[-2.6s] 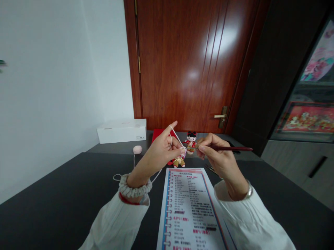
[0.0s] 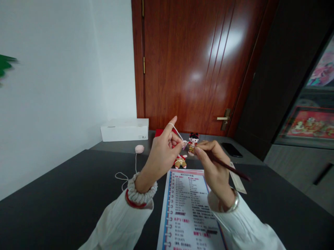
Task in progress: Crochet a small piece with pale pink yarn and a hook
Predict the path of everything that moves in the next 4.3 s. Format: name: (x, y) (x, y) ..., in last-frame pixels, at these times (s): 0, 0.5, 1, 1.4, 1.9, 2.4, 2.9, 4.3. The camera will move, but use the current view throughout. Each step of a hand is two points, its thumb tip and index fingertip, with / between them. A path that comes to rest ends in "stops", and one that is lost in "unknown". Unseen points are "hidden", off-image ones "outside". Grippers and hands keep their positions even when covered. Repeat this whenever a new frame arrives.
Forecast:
dark red wooden crochet hook: (220, 162) (225, 153) (202, 176) (222, 158) (226, 162) (218, 156) (221, 151) (207, 180)
small pale pink crochet piece with working yarn: (184, 144) (186, 150) (190, 147) (187, 151) (183, 160) (183, 162) (186, 151) (189, 146)
left hand: (185, 143)/(176, 117) (186, 149)/(187, 124) (193, 148)/(186, 127) (190, 151)/(188, 130) (187, 161)/(192, 138) (188, 160)/(193, 143) (192, 150)/(187, 131) (190, 144)/(185, 124)
right hand: (196, 149)/(198, 156) (201, 152)/(205, 156) (190, 156)/(187, 158) (202, 152)/(205, 155) (203, 161)/(208, 161) (202, 156)/(208, 160) (203, 148)/(207, 153) (190, 157)/(190, 160)

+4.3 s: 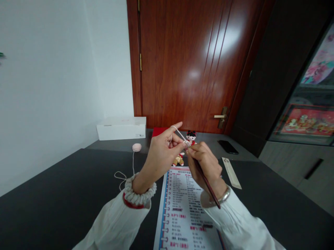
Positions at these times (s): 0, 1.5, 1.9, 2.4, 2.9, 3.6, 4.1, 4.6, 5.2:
dark red wooden crochet hook: (204, 178) (218, 164) (219, 148) (202, 176) (222, 153) (211, 146) (220, 150) (222, 159) (208, 171)
small pale pink crochet piece with working yarn: (187, 144) (183, 146) (185, 150) (191, 146) (183, 153) (186, 152) (184, 152) (183, 149) (185, 146)
left hand: (188, 143)/(183, 123) (184, 145)/(186, 125) (188, 149)/(189, 128) (193, 147)/(191, 129) (188, 153)/(191, 136) (192, 153)/(192, 136) (190, 151)/(189, 135) (188, 147)/(188, 133) (187, 146)/(186, 130)
right hand: (188, 155)/(188, 159) (194, 157)/(194, 161) (200, 145)/(205, 152) (189, 156)/(187, 158) (204, 151)/(207, 154) (198, 144)/(204, 150) (200, 147)/(204, 152) (197, 151)/(199, 157) (188, 153)/(187, 157)

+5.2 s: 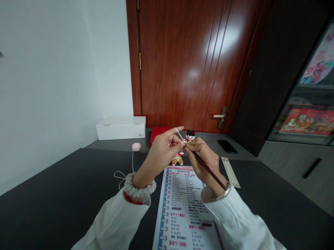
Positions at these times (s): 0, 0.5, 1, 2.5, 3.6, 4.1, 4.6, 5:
dark red wooden crochet hook: (207, 168) (199, 172) (219, 150) (208, 165) (220, 157) (212, 146) (220, 150) (221, 157)
small pale pink crochet piece with working yarn: (184, 144) (185, 143) (182, 140) (185, 146) (178, 155) (182, 149) stops
left hand: (186, 144)/(185, 128) (188, 142)/(188, 130) (184, 139)/(186, 122) (190, 145)/(188, 127) (182, 156)/(190, 145) (187, 148)/(188, 132) (189, 149)/(189, 134) (188, 147)/(188, 136)
right hand: (187, 151)/(186, 155) (186, 151)/(183, 154) (195, 144)/(196, 149) (188, 151)/(188, 154) (199, 158)/(204, 159) (196, 144)/(201, 149) (199, 147)/(204, 151) (197, 150)/(200, 154)

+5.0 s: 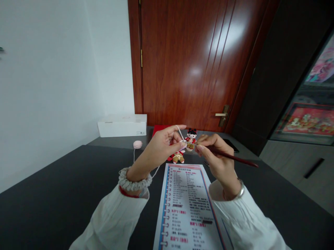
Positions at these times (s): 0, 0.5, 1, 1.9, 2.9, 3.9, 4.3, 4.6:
dark red wooden crochet hook: (222, 154) (221, 157) (211, 166) (208, 171) (221, 154) (218, 148) (223, 150) (222, 152)
small pale pink crochet piece with working yarn: (183, 144) (183, 141) (185, 136) (192, 142) (182, 138) (185, 144) (181, 150) (179, 156)
left hand: (188, 144)/(189, 133) (187, 141)/(188, 135) (186, 135)/(185, 120) (195, 142)/(194, 127) (183, 136)/(186, 121) (189, 143)/(190, 127) (185, 150)/(191, 136) (182, 156)/(193, 144)
right hand: (197, 147)/(200, 152) (197, 148)/(200, 152) (192, 149)/(193, 152) (189, 152)/(188, 154) (197, 145)/(199, 148) (198, 144)/(201, 146) (202, 150)/(206, 150) (204, 155)/(208, 155)

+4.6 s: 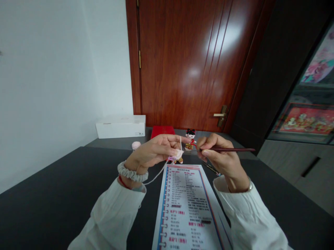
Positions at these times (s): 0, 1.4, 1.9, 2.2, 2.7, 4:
dark red wooden crochet hook: (220, 149) (218, 141) (212, 139) (215, 140) (220, 145) (208, 163)
small pale pink crochet piece with working yarn: (178, 154) (185, 143) (184, 144) (183, 145) (183, 144) (186, 138)
left hand: (181, 154)/(191, 143) (190, 143)/(190, 133) (190, 144)/(188, 125) (190, 145)/(190, 128) (189, 143)/(189, 128) (188, 137)/(186, 120)
right hand: (203, 152)/(206, 153) (200, 137)/(203, 143) (198, 135)/(203, 142) (199, 138)/(204, 143) (198, 141)/(202, 146) (187, 149)/(188, 151)

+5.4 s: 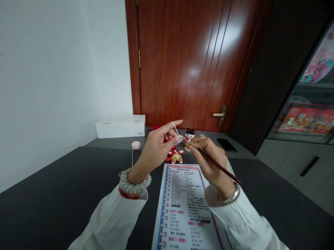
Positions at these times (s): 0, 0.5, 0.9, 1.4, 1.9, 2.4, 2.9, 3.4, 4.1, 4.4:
dark red wooden crochet hook: (212, 160) (216, 143) (213, 152) (211, 155) (209, 147) (219, 151) (223, 153) (211, 143) (211, 141) (218, 143)
small pale pink crochet piece with working yarn: (180, 139) (183, 145) (185, 144) (182, 146) (183, 143) (179, 147) (179, 152) (181, 151) (182, 144) (183, 146)
left hand: (181, 137)/(183, 121) (186, 143)/(188, 126) (189, 143)/(185, 123) (187, 146)/(189, 131) (189, 143)/(188, 127) (186, 146)/(186, 126) (186, 152)/(191, 135) (188, 150)/(192, 137) (187, 143)/(187, 128) (188, 145)/(187, 128)
right hand: (191, 148)/(192, 152) (198, 140)/(204, 147) (190, 144)/(192, 148) (189, 147)/(192, 150) (193, 142)/(197, 144) (197, 148)/(201, 150) (201, 153)/(206, 154) (199, 144)/(203, 148) (196, 138)/(200, 144) (198, 141)/(202, 146)

